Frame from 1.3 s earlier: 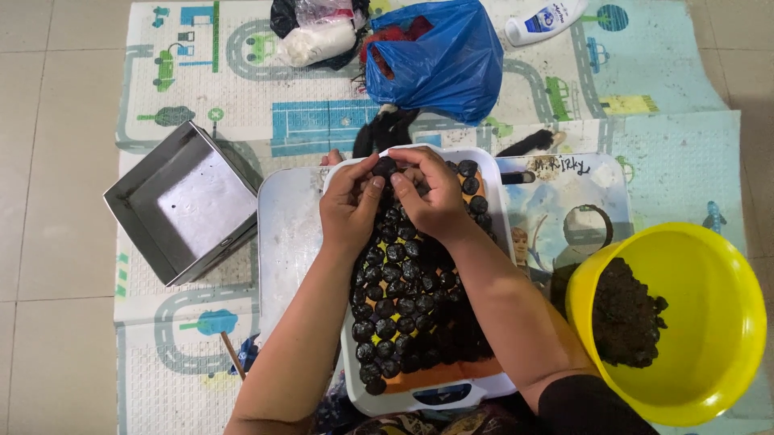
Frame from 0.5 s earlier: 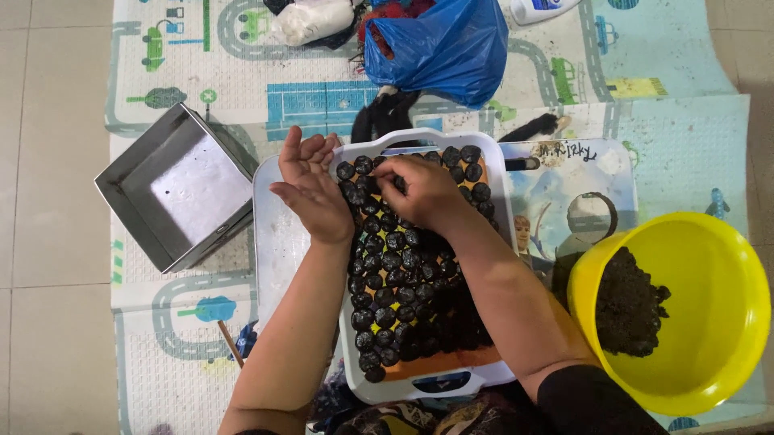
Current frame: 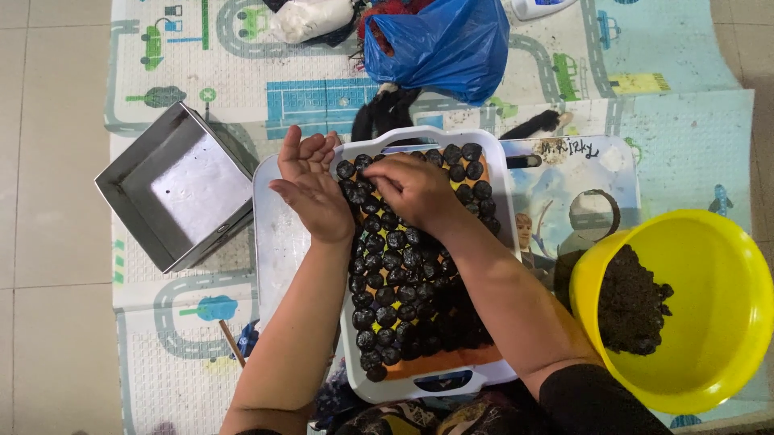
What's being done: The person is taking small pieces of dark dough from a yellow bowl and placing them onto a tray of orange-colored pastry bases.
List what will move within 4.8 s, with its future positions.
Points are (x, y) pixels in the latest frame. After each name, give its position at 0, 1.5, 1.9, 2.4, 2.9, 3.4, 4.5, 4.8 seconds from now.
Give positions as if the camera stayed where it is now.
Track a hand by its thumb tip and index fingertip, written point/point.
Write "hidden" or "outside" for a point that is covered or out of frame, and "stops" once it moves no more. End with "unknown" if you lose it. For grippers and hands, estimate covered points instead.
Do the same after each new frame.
right hand: (377, 180)/(365, 176) (371, 247)/(360, 234) (662, 328)/(667, 322) (608, 331)/(639, 291) (620, 339)/(631, 321) (618, 346)/(623, 331) (638, 342)/(634, 314) (630, 350)/(632, 324)

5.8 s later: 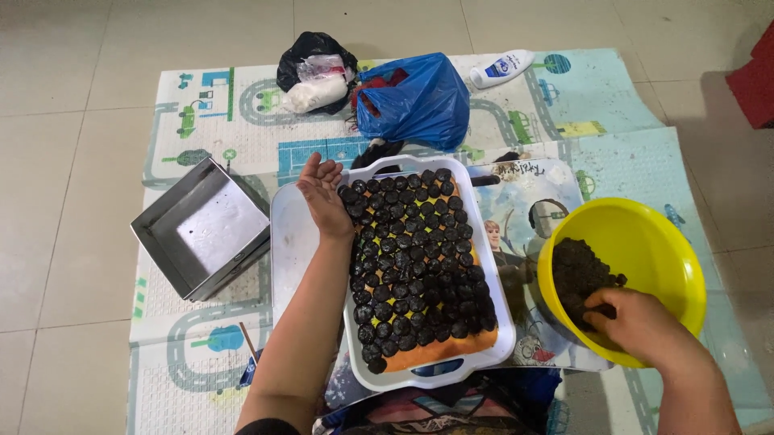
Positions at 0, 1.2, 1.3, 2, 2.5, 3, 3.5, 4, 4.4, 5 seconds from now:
small dark dough ball: (602, 312) hidden hidden hidden (373, 170) hidden hidden hidden (390, 181) (391, 176)
left hand: (295, 186)/(318, 155) (303, 180)/(320, 154) (303, 181)/(319, 155) (313, 174)/(331, 150) (363, 164)/(363, 146) (384, 173)/(385, 160) (381, 173)/(388, 167) (378, 175)/(380, 177) (379, 175)/(385, 180) (382, 174)/(384, 170)
right hand: (593, 322)/(591, 313) (644, 289)/(630, 286) (638, 281)/(626, 288) (408, 144)/(400, 165) (386, 162)/(381, 146) (390, 164)/(378, 159) (393, 160)/(380, 166) (378, 176)/(367, 148) (374, 189)/(372, 161) (377, 175)/(372, 159)

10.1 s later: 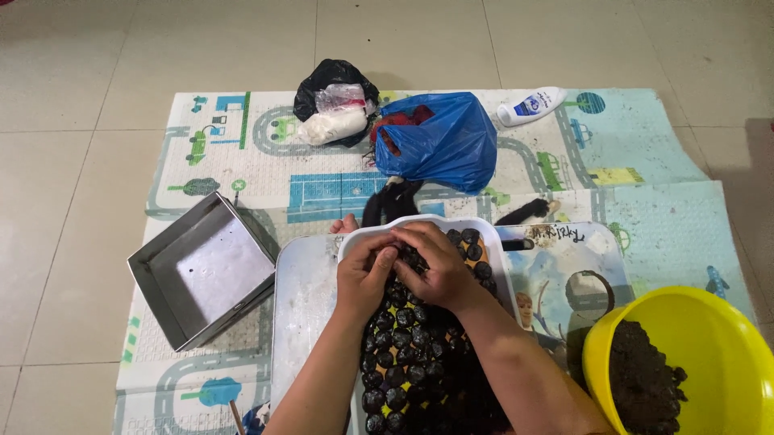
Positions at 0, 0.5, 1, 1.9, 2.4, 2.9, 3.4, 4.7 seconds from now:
right hand: (387, 258)/(388, 226) (400, 251)/(392, 234) (400, 248)/(395, 231) (406, 248)/(397, 231) stops

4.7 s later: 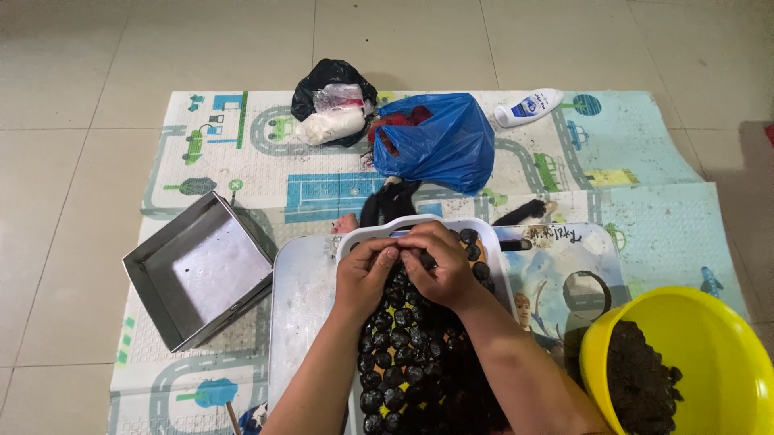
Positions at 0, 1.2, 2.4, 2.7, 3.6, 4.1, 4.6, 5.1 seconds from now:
small dark dough ball: (400, 249) (398, 246) (384, 239) (374, 252) (375, 245) hidden hidden hidden
left hand: (391, 252)/(395, 244) (396, 251)/(396, 244) (307, 242)/(326, 209) (283, 255)/(317, 208) (285, 248)/(319, 204) (288, 245)/(322, 203) (283, 247)/(319, 206) (288, 246)/(326, 209)
right hand: (404, 249)/(395, 239) (415, 243)/(397, 232) (391, 247)/(387, 236) (380, 250)/(377, 249) (377, 252)/(381, 233) (371, 270)/(369, 241) (669, 327)/(680, 319) (608, 387)/(624, 357)

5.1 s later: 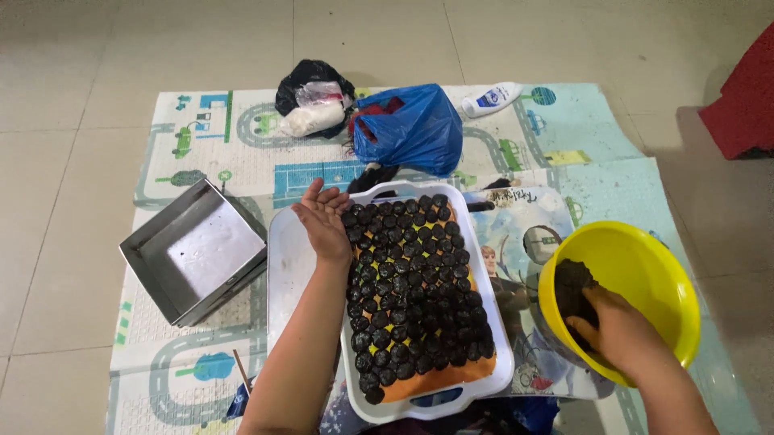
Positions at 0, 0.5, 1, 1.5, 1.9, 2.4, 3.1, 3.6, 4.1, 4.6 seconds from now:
small dark dough ball: hidden hidden hidden hidden (600, 321) (608, 316) (620, 305) (627, 305) (611, 293) hidden
right hand: (575, 323)/(588, 298) (577, 333)/(596, 289) (587, 336)/(581, 312) (586, 339)/(589, 327) (590, 334)/(591, 328) (604, 324)/(598, 310) (619, 312)/(614, 302) (618, 305)/(640, 331) (608, 298)/(604, 284) (539, 311)/(529, 306)

